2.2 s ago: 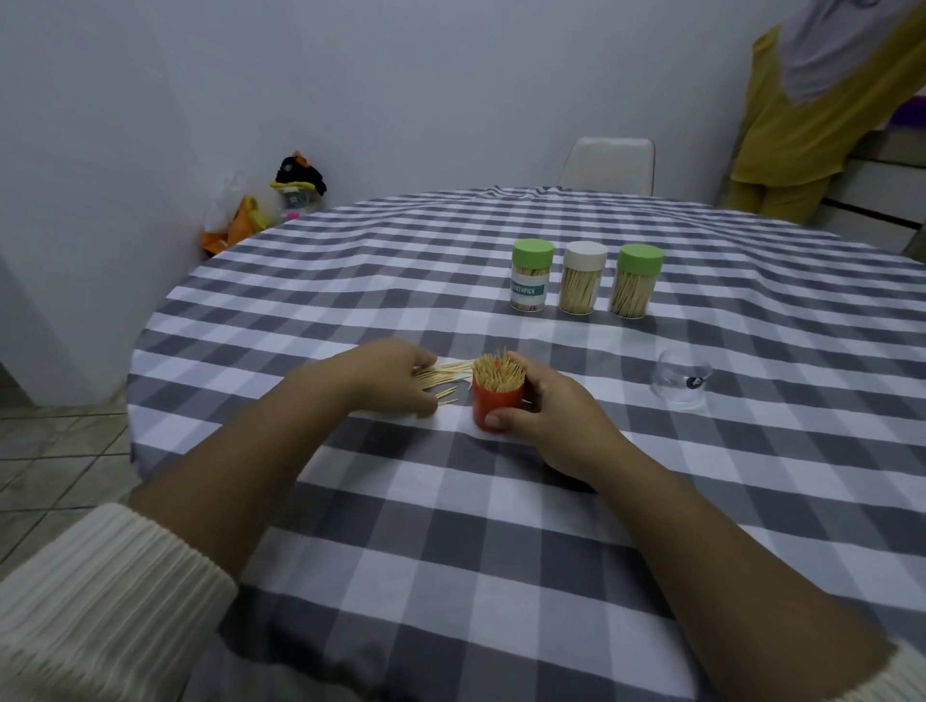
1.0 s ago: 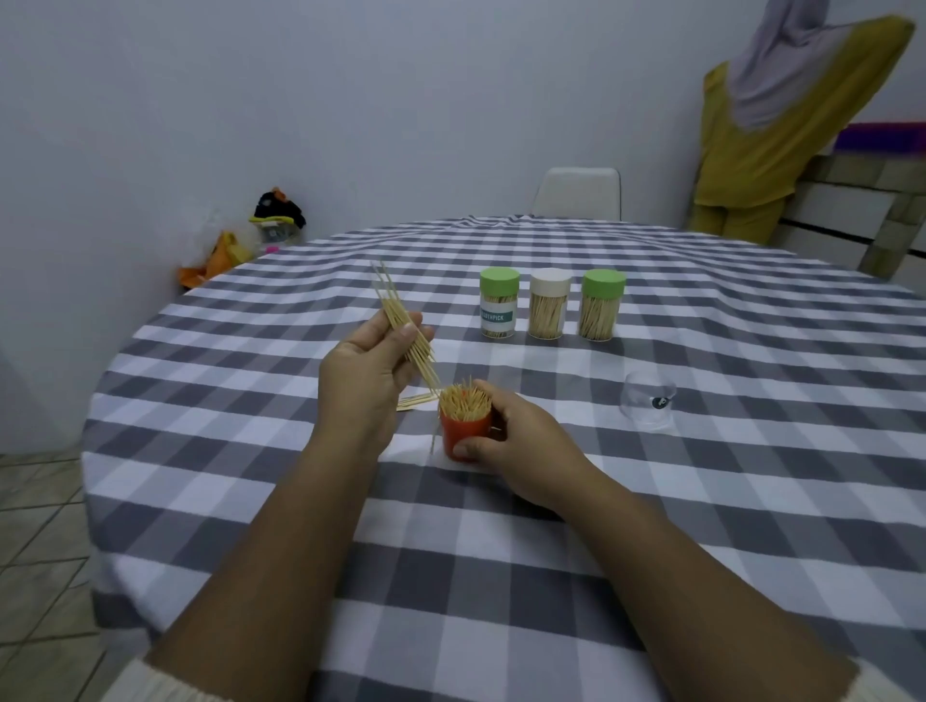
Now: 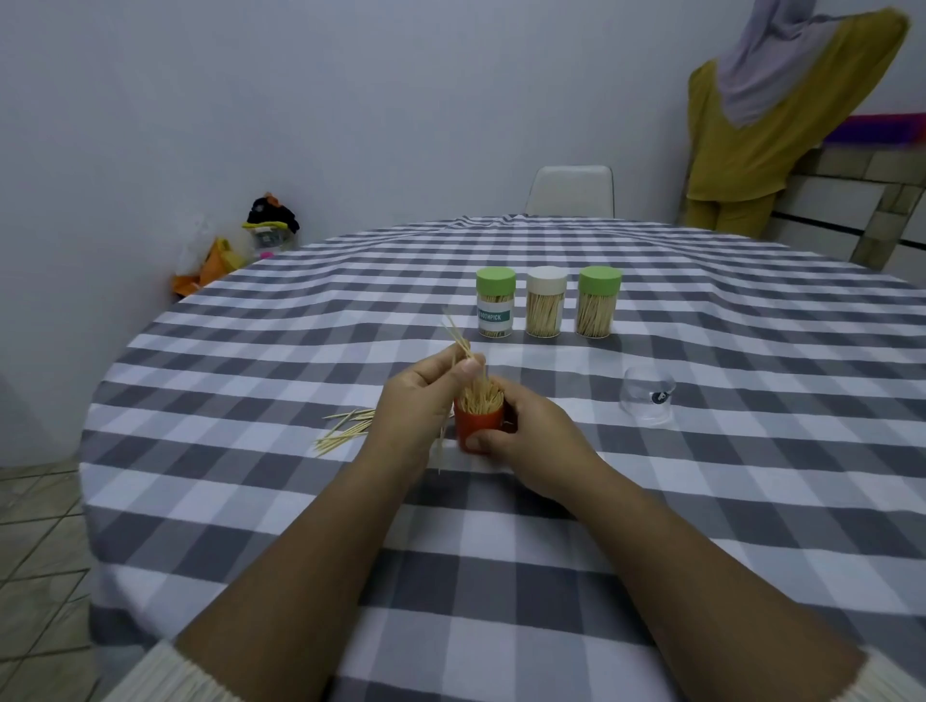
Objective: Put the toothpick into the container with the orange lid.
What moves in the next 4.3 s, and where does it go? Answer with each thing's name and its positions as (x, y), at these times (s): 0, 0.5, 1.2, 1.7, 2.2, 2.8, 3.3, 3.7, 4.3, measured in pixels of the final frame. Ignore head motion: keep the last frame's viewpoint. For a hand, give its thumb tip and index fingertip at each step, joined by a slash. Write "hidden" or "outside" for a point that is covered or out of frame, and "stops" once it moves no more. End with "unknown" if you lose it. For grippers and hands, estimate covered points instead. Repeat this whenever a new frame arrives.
orange toothpick container: (479, 421) (484, 419) (510, 421) stops
bunch of toothpicks: (346, 428) (346, 428) (346, 428) (346, 428) (394, 415) (430, 407) (445, 408) (441, 405) (443, 379)
left hand: (470, 360)/(475, 348) (461, 353)/(478, 341) (496, 515)/(511, 507) (422, 436)/(415, 445) (345, 431)/(359, 400) (411, 390)/(422, 378) (476, 419)/(442, 387) (432, 404)/(434, 399) (426, 387)/(433, 354)
right hand: (462, 434)/(469, 377) (470, 433)/(476, 375) (497, 440)/(501, 381) (498, 437)/(503, 377) stops

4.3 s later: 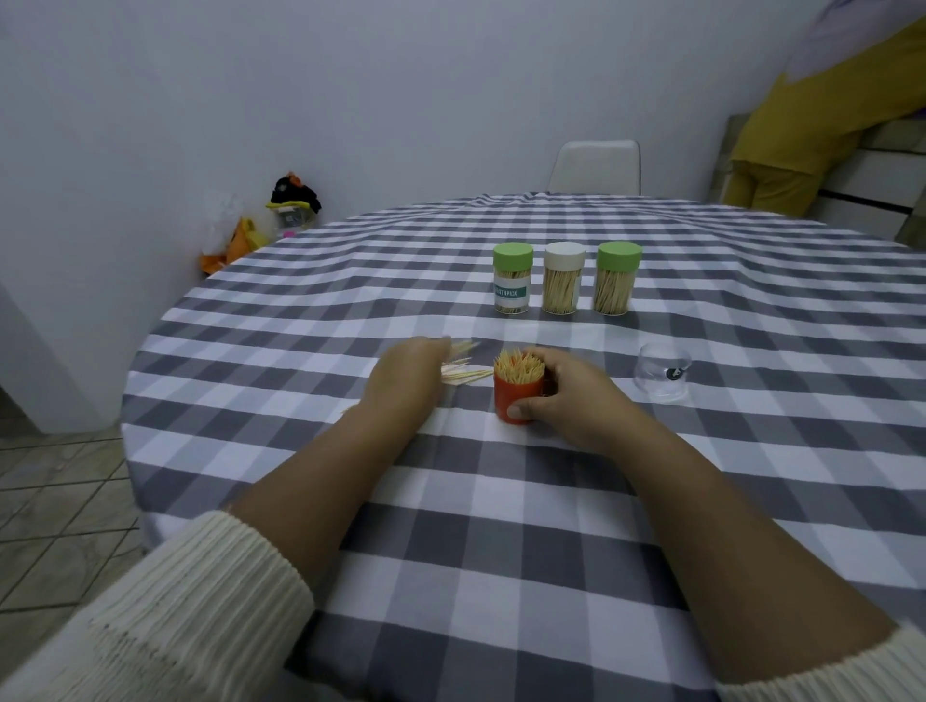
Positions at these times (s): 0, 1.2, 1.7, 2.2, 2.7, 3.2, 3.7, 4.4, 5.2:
orange toothpick container: (518, 394) (516, 392) (515, 391) (514, 391) (539, 385) (550, 381) (541, 383) (510, 392) (517, 390)
bunch of toothpicks: (457, 352) (517, 345) hidden hidden hidden hidden hidden hidden hidden
bunch of toothpicks: (467, 375) (467, 375) (467, 375) (467, 375) (462, 373) (485, 367) (463, 338) (489, 327) hidden
left hand: (442, 360)/(449, 328) (505, 330)/(504, 326) (442, 338)/(452, 331) (388, 381)/(394, 363) (444, 360)/(445, 336) (466, 384)/(464, 370) (452, 341)/(453, 324) (483, 315)/(490, 296) (473, 328)/(483, 338)
right hand: (505, 405)/(515, 346) (503, 403)/(511, 346) (503, 403)/(509, 349) (501, 403)/(507, 346) (526, 395)/(534, 343) (536, 388)/(550, 335) (528, 391)/(538, 340) (498, 404)/(503, 349) (505, 403)/(507, 347)

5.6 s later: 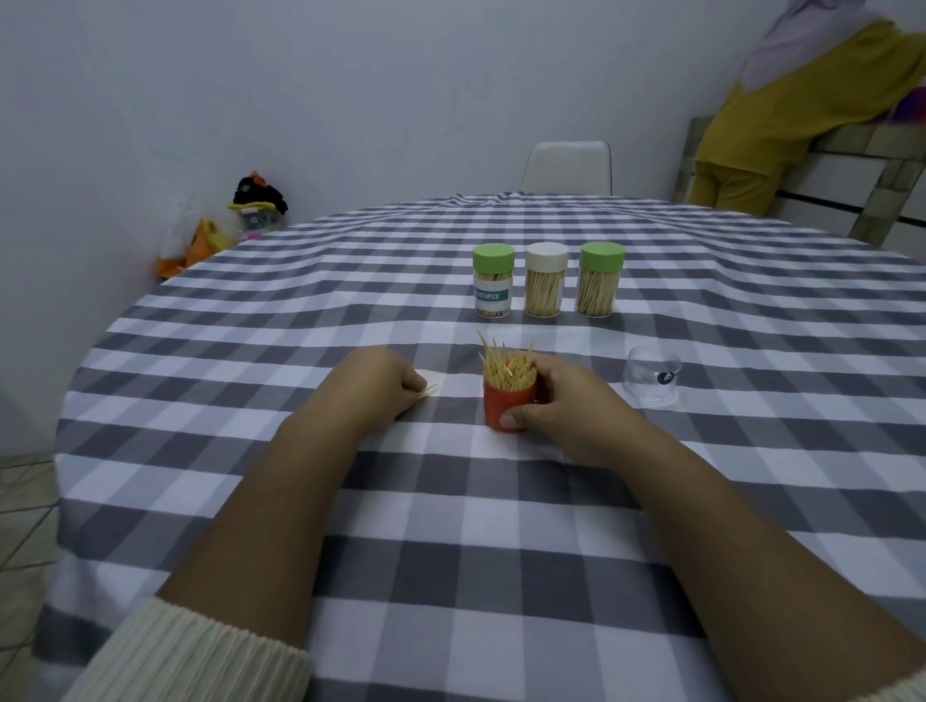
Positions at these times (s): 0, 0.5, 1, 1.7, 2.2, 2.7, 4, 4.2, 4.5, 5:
orange toothpick container: (509, 400) (555, 384) (578, 379) (558, 385) (548, 387) (521, 395) (501, 403) (501, 404) (511, 402) (526, 398)
small bunch of toothpicks: (425, 392) (474, 397) (559, 414) (513, 407) (483, 387) (448, 339) (491, 358) hidden hidden hidden
single toothpick: hidden hidden hidden hidden hidden (451, 435) (451, 435) (451, 435) (451, 435) (467, 421)
left hand: (417, 389)/(425, 381) (476, 396)/(471, 384) (563, 427)/(549, 415) (492, 419)/(491, 399) (486, 393)/(483, 379) (451, 332)/(456, 320) (489, 322)/(495, 317) (506, 322)/(502, 307) (508, 338)/(505, 315) (459, 422)/(468, 417)
right hand: (498, 414)/(499, 355) (540, 394)/(551, 341) (564, 392)/(572, 343) (542, 394)/(556, 343) (534, 399)/(546, 345) (505, 408)/(513, 351) (489, 417)/(492, 356) (489, 414)/(494, 356) (495, 414)/(498, 354) (513, 412)/(519, 353)

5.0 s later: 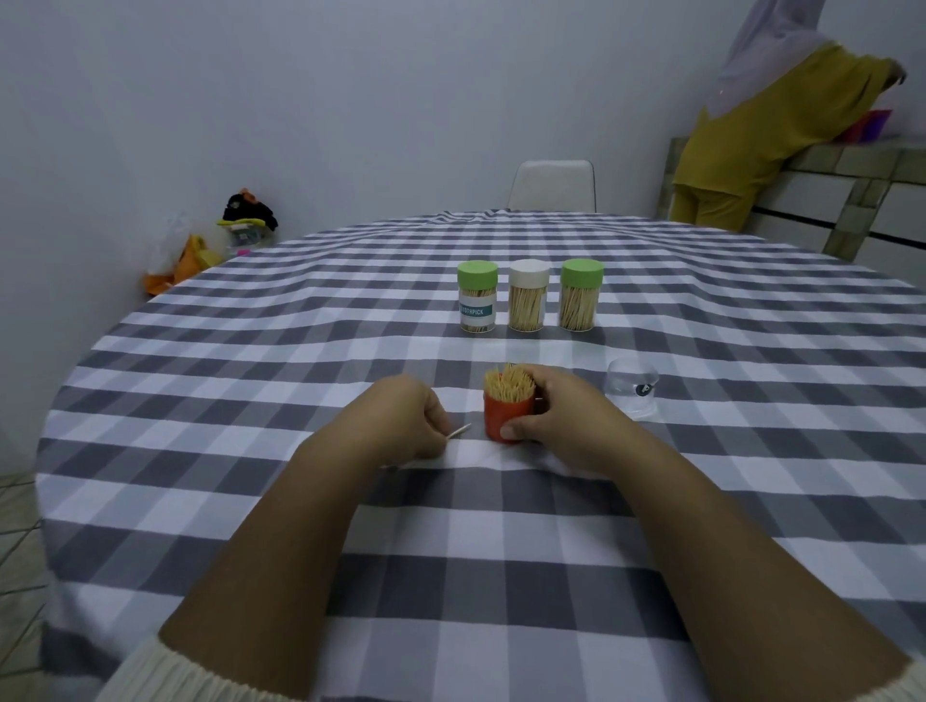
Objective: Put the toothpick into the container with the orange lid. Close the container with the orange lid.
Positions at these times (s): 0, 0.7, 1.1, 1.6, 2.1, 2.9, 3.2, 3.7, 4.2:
orange toothpick container: (509, 411) (491, 416) (492, 416) (490, 416) (488, 419) (495, 410) (500, 407) (499, 404) (507, 401)
clear plastic lid: (631, 388) (631, 388) (631, 388) (631, 388) (631, 388) (631, 388) (631, 388) (620, 374) (560, 367)
single toothpick: (451, 434) (444, 340) (483, 364) hidden hidden hidden hidden hidden hidden
left hand: (444, 436)/(453, 431) (442, 337)/(450, 331) (475, 354)/(478, 348) (511, 429)/(491, 357) (503, 414)/(509, 378) (515, 410)/(501, 353) (521, 413)/(496, 349) (528, 421)/(514, 361) (530, 418)/(504, 364)
right hand: (496, 425)/(502, 367) (477, 430)/(486, 369) (477, 429)/(484, 367) (485, 361)/(489, 315) (476, 377)/(477, 344) (511, 353)/(489, 353) (566, 354)/(585, 321) (603, 401)/(623, 343) (570, 335)/(557, 349)

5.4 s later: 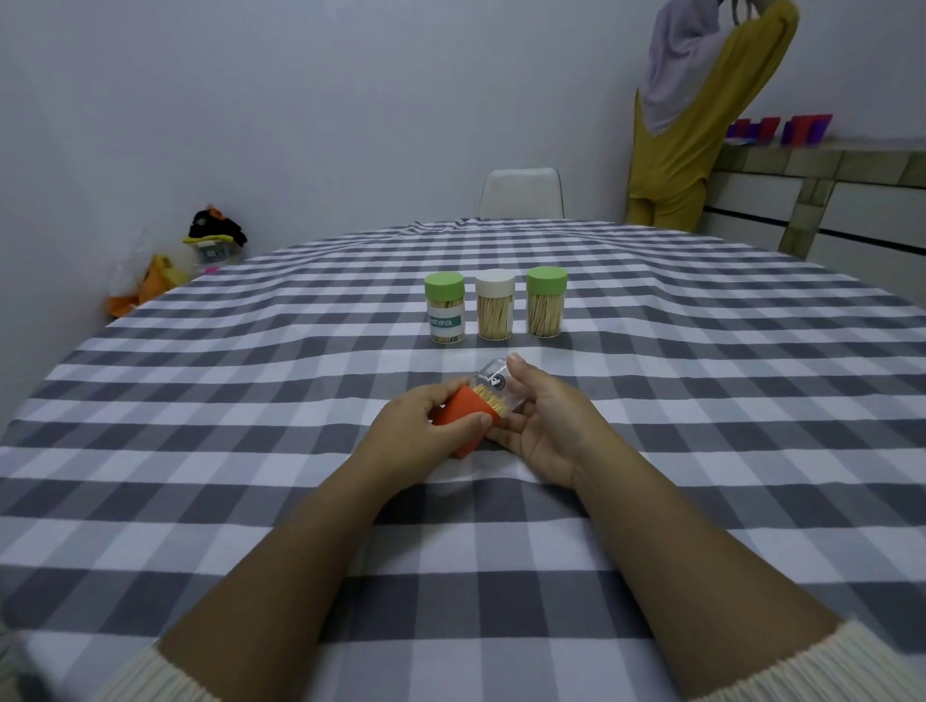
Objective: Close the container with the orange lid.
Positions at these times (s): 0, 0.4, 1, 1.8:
orange toothpick container: (466, 418) (465, 416) (465, 419) (431, 365)
clear plastic lid: (498, 386) (487, 386) (472, 376) (426, 328)
left hand: (485, 410)/(463, 367) (480, 402)/(461, 372) (483, 423)/(476, 384) (452, 367)/(427, 334)
right hand: (503, 357)/(486, 372) (492, 359)/(485, 371) (462, 374)/(480, 340) (488, 369)/(511, 338)

